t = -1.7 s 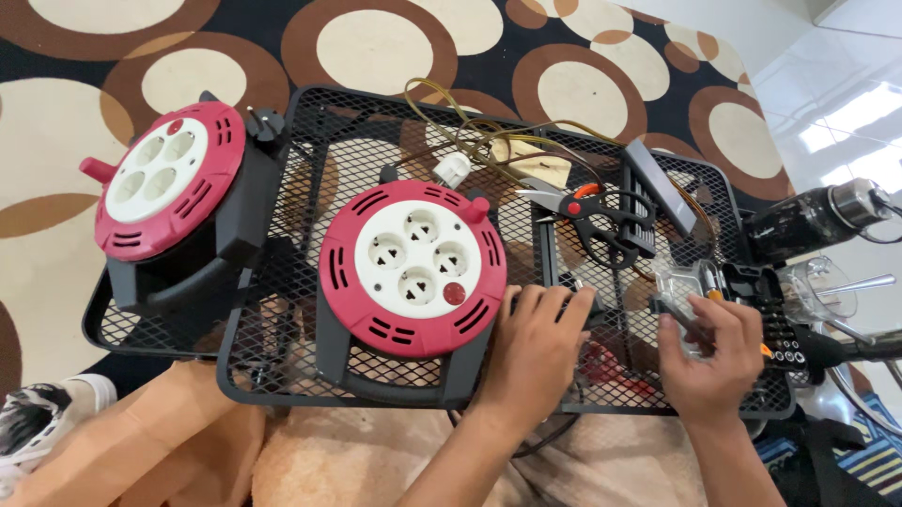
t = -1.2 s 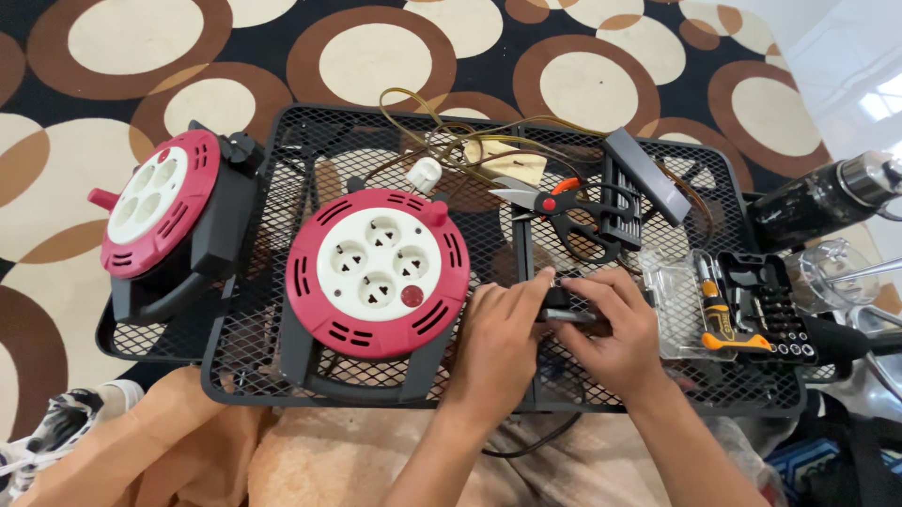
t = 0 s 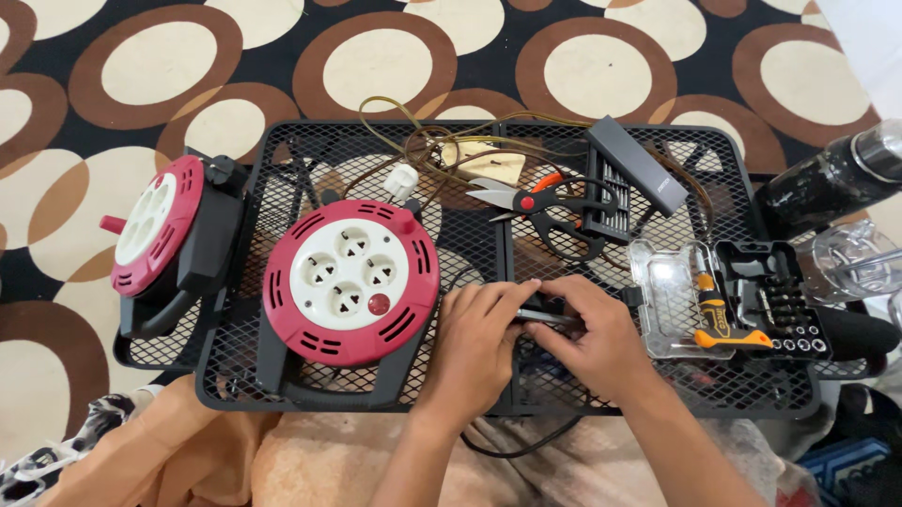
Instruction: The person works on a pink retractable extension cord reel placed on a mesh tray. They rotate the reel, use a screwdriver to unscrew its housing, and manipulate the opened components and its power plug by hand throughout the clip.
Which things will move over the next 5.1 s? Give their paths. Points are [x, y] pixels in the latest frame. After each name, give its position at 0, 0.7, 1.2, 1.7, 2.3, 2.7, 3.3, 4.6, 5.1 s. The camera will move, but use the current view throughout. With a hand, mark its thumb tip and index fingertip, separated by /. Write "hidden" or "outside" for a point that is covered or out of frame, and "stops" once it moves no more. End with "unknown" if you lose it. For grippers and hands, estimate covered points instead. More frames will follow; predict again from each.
silver precision screwdriver: [544, 317] [578, 315] [536, 321] [507, 324] [508, 318] [523, 314] [519, 317] [552, 318] [617, 320]
black power plug with cord: [538, 304] [569, 301] [530, 305] [502, 307] [500, 303] [510, 301] [509, 302] [539, 305] [600, 307]
left hand: [514, 327]/[534, 281] [546, 325]/[561, 272] [515, 331]/[525, 281] [491, 336]/[496, 287] [497, 334]/[493, 291] [507, 329]/[503, 288] [505, 333]/[499, 288] [533, 335]/[528, 292] [588, 340]/[584, 297]
right hand: [531, 329]/[541, 288] [567, 325]/[572, 286] [534, 333]/[539, 292] [502, 334]/[507, 292] [503, 330]/[507, 287] [515, 329]/[521, 285] [512, 330]/[517, 287] [547, 328]/[549, 289] [606, 330]/[609, 294]

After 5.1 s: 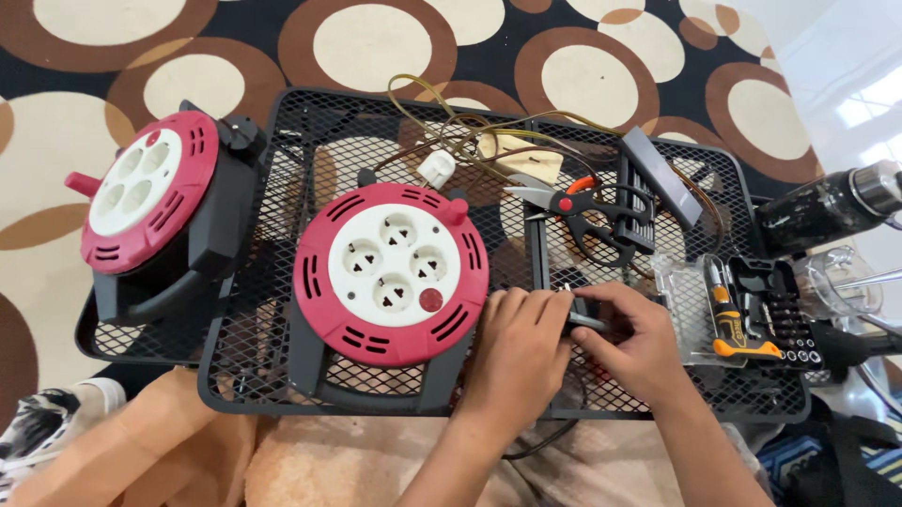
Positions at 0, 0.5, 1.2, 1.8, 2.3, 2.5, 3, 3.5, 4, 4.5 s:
silver precision screwdriver: [589, 323] [610, 325] [574, 308] [558, 315] [555, 324] [554, 319] [535, 302] [518, 303] [520, 302] [533, 292]
black power plug with cord: [578, 310] [595, 310] [561, 299] [548, 304] [544, 311] [542, 309] [521, 298] [503, 292] stops
left hand: [569, 341]/[569, 300] [580, 341]/[582, 298] [558, 325]/[555, 281] [539, 332]/[541, 285] [537, 342]/[535, 291] [535, 335]/[533, 290] [516, 309]/[514, 276] [495, 288]/[496, 269] [495, 283]/[496, 265] [520, 306]/[502, 268]
right hand: [578, 332]/[583, 298] [589, 338]/[598, 302] [559, 324]/[571, 296] [547, 332]/[555, 299] [543, 338]/[550, 303] [542, 333]/[549, 301] [519, 332]/[529, 287] [509, 326]/[517, 275] [528, 322]/[520, 274] [526, 308]/[525, 280]

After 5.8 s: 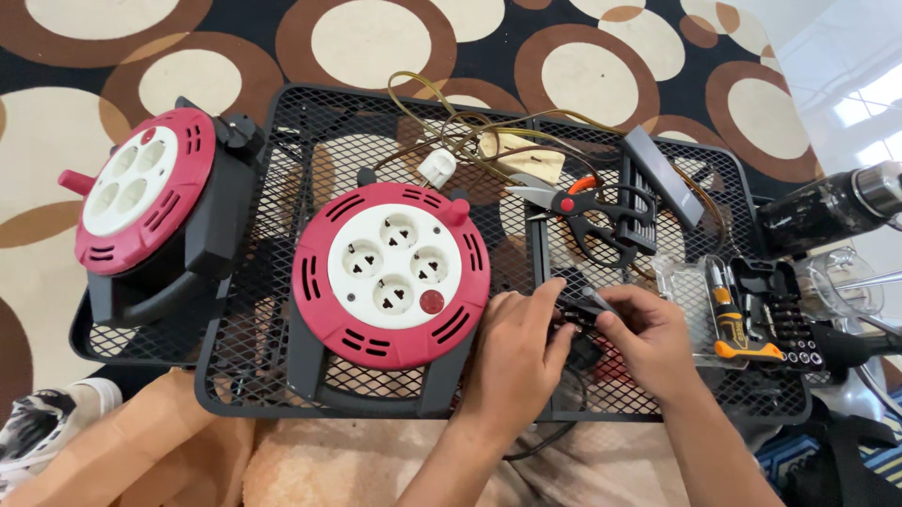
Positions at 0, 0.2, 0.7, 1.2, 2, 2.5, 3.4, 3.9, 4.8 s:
silver precision screwdriver: [598, 300] [580, 294] [557, 279] [571, 277] [587, 280] [582, 286] [555, 295] [520, 295] [563, 293]
black power plug with cord: [572, 306] [559, 302] [542, 295] [560, 299] [576, 300] [571, 299] [539, 301] [501, 305] [525, 305]
left hand: [568, 328]/[561, 282] [558, 328]/[553, 284] [537, 321]/[539, 282] [551, 326]/[562, 301] [564, 334]/[572, 302] [557, 326]/[570, 304] [521, 324]/[536, 299] [487, 329]/[495, 309] [512, 320]/[519, 288]
right hand: [600, 316]/[596, 301] [587, 309]/[580, 298] [564, 296]/[556, 288] [578, 293]/[570, 289] [592, 295]/[586, 299] [587, 300]/[583, 302] [551, 314]/[548, 291] [522, 309]/[523, 295] [550, 305]/[561, 300]

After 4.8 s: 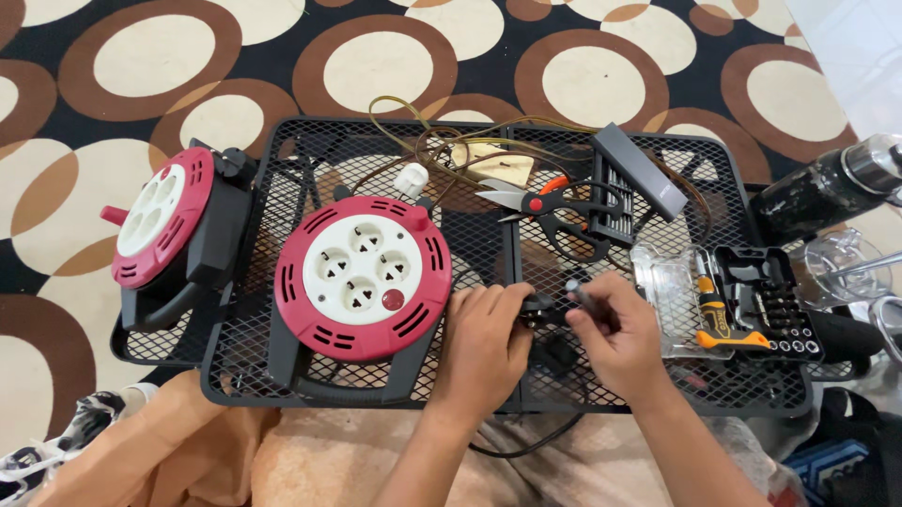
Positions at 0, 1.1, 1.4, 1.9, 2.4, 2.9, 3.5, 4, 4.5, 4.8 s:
silver precision screwdriver: [581, 296] [513, 313] [514, 321] [557, 315] [620, 330] [619, 332] [571, 300] [578, 283] [576, 297] [562, 298]
black power plug with cord: [537, 308] [492, 305] [488, 307] [524, 314] [584, 331] [584, 329] [542, 305] [504, 292] [490, 303] [493, 301]
black plug housing half: hidden [518, 295] [508, 283] [524, 293] [558, 279] stops
left hand: [526, 324]/[530, 292] [483, 328]/[491, 275] [489, 329]/[488, 257] [508, 327]/[530, 243] [593, 349]/[585, 306] [586, 337]/[585, 309] [539, 312]/[544, 291] [508, 307]/[504, 281] [495, 314]/[491, 294] [497, 311]/[496, 291]
right hand: [568, 309]/[580, 303] [500, 336]/[509, 316] [509, 335]/[510, 319] [551, 325]/[552, 312] [613, 339]/[612, 321] [611, 343]/[610, 328] [569, 312]/[572, 302] [563, 292]/[567, 286] [562, 295]/[558, 290] [561, 302]/[557, 291]

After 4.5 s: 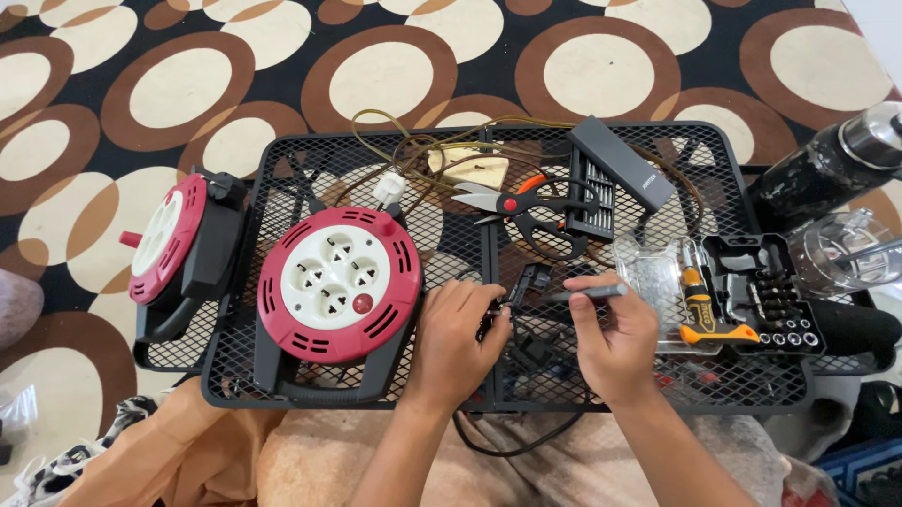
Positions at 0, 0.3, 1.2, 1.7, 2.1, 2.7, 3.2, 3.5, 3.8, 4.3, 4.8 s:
silver precision screwdriver: [589, 293] [576, 295] [595, 307] [618, 299] [617, 296] [594, 295] [571, 299] [561, 301] [564, 299] [591, 298] [613, 297]
black power plug with cord: [500, 303] [503, 301] [519, 298] [537, 293] [533, 289] [516, 288] [500, 291] [497, 292] [499, 291] [519, 293] [538, 295]
left hand: [506, 314]/[500, 294] [507, 310]/[505, 290] [526, 306]/[520, 287] [538, 299]/[536, 282] [536, 297]/[533, 271] [521, 298]/[517, 273] [506, 302]/[500, 280] [504, 303]/[496, 282] [507, 301]/[497, 283] [526, 306]/[519, 281] [541, 308]/[537, 285]
right hand: [574, 292]/[571, 286] [575, 298]/[571, 287] [597, 309]/[591, 301] [622, 300]/[615, 293] [625, 299]/[619, 291] [599, 297]/[594, 289] [574, 301]/[570, 295] [563, 303]/[558, 298] [565, 302]/[562, 296] [587, 299]/[588, 295] [610, 296]/[611, 297]

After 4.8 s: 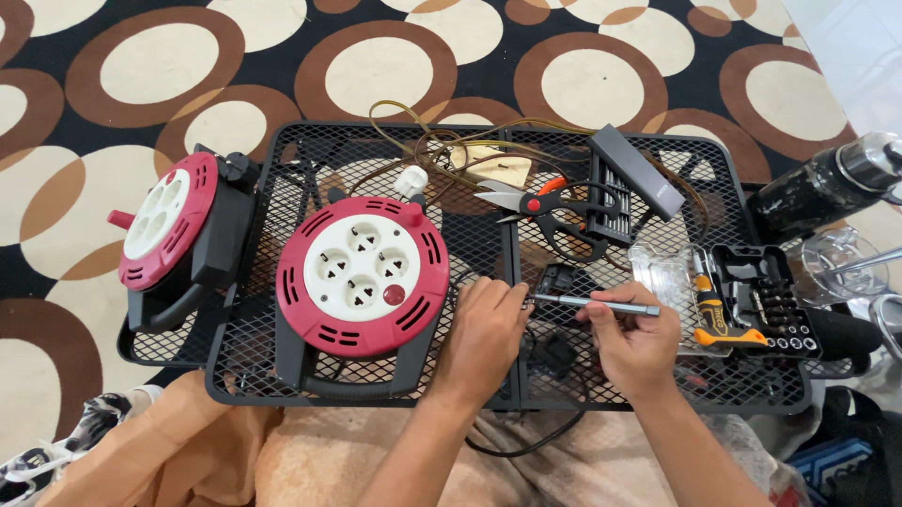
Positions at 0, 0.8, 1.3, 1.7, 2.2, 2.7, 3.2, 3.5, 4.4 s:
silver precision screwdriver: [596, 303] [589, 305] [562, 319] [562, 320] [573, 328] [590, 325] [585, 328] [583, 332] [594, 284]
black power plug with cord: [527, 299] [509, 300] [491, 302] [495, 301] [509, 304] [522, 305] [518, 309] [517, 313] [514, 291]
left hand: [530, 311]/[526, 289] [515, 310]/[513, 278] [494, 306]/[493, 276] [499, 307]/[498, 277] [513, 311]/[510, 283] [527, 312]/[523, 285] [523, 317]/[518, 289] [520, 325]/[518, 294] [516, 304]/[513, 274]
right hand: [593, 302]/[594, 303] [601, 300]/[597, 301] [563, 316]/[562, 316] [560, 314]/[559, 316] [553, 334]/[567, 329] [576, 306]/[592, 335] [554, 320]/[567, 318] [542, 320]/[564, 325] [576, 283]/[566, 279]

